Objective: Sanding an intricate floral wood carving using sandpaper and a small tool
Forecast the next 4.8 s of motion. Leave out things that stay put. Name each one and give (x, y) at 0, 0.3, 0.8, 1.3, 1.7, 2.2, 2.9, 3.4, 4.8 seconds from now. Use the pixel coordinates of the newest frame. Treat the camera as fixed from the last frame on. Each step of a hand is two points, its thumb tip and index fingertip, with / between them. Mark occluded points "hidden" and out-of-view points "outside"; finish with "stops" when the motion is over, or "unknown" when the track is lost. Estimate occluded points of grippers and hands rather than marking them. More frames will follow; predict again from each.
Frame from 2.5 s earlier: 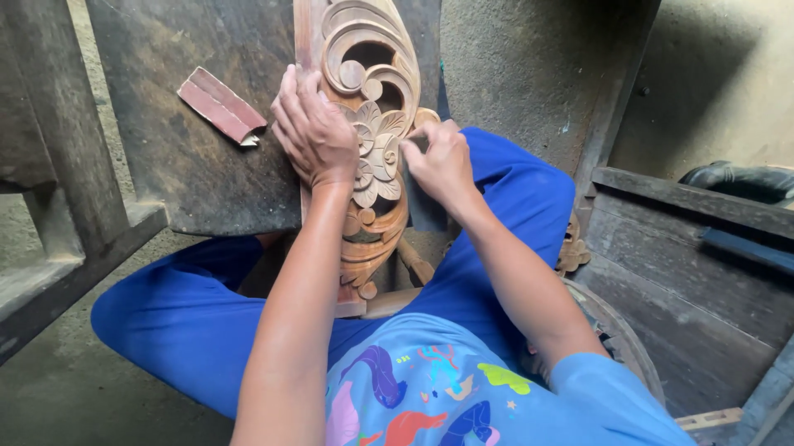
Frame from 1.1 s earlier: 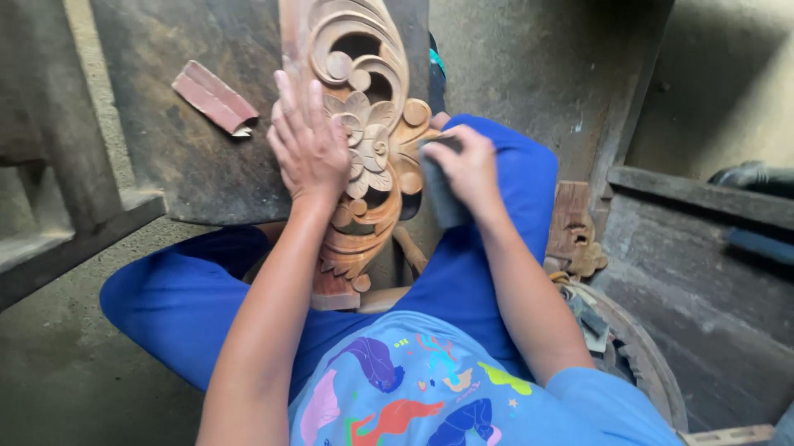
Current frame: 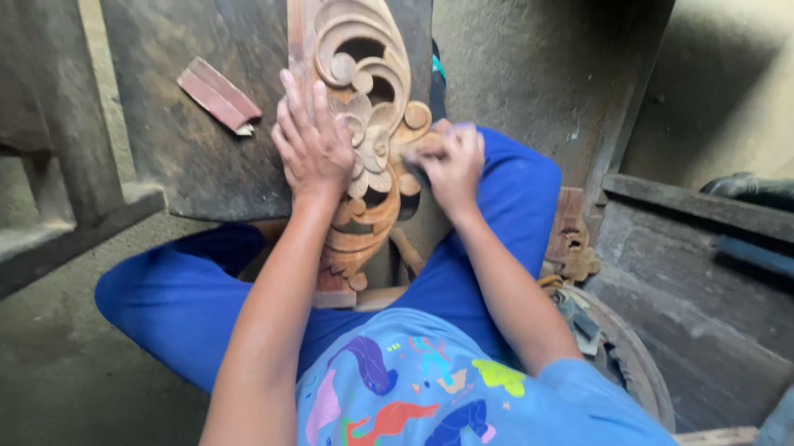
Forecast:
folded gray sandpaper: (421, 166) (417, 165) (419, 209) (413, 202) (409, 196) (428, 173) (440, 189) (442, 176) (442, 172)
right hand: (414, 153)/(423, 152) (419, 156)/(428, 136) (409, 186)/(421, 187) (402, 188)/(419, 191) (402, 174)/(415, 183) (424, 153)/(437, 157) (437, 157)/(449, 164) (443, 139)/(453, 147) (438, 124)/(450, 129)

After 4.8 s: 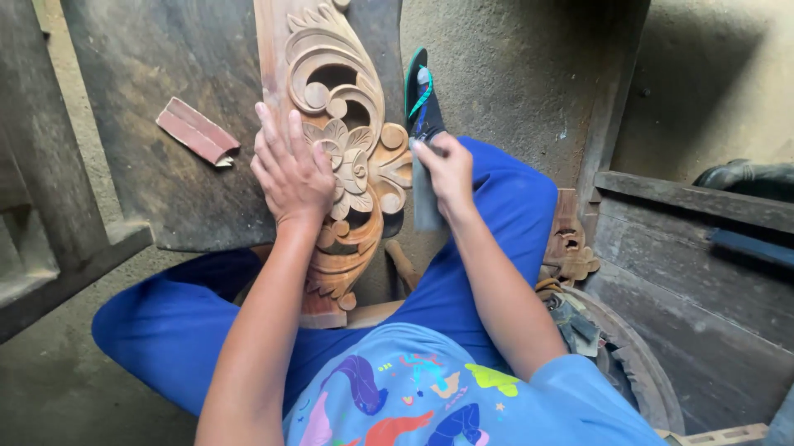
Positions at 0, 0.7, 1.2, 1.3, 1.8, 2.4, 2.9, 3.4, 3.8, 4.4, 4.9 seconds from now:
folded gray sandpaper: (424, 190) (411, 195) (440, 124) (448, 140) (422, 149) (397, 157) (389, 173) (401, 186) (408, 164) (423, 173) (403, 160)
right hand: (416, 143)/(428, 147) (397, 153)/(410, 155) (431, 111)/(435, 117) (392, 139)/(386, 141) (419, 114)/(396, 99) (387, 131)/(411, 136) (390, 116)/(408, 130) (383, 146)/(403, 151) (399, 117)/(419, 129) (406, 126)/(417, 134) (393, 111)/(405, 109)

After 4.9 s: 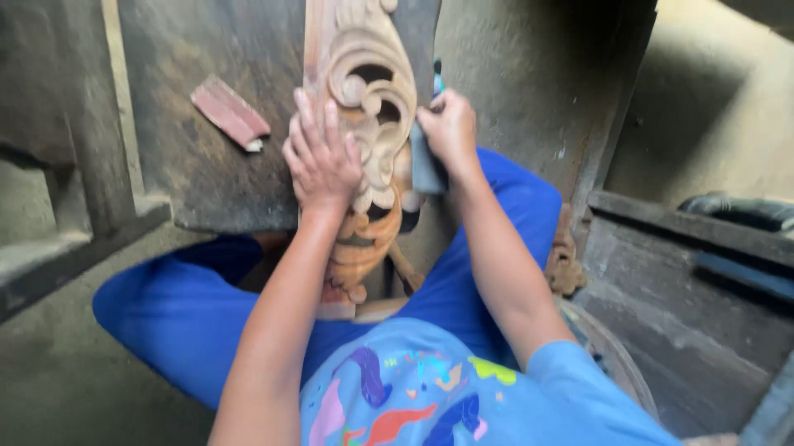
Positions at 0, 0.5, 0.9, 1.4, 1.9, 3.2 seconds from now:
floral carved wooden panel: (370, 159) (369, 163) (371, 164) (409, 180) (412, 173) (416, 171)
folded gray sandpaper: (426, 159) (447, 159) (449, 189) (492, 179) (458, 161) (474, 193)
left hand: (349, 134)/(329, 104) (347, 133)/(325, 103) (350, 135)/(317, 103) (393, 145)/(343, 128) (389, 125)/(346, 121) (390, 124)/(349, 121)
right hand: (420, 111)/(432, 109) (443, 113)/(460, 114) (466, 149)/(466, 151) (499, 149)/(501, 152) (456, 131)/(468, 138) (463, 169)/(479, 174)

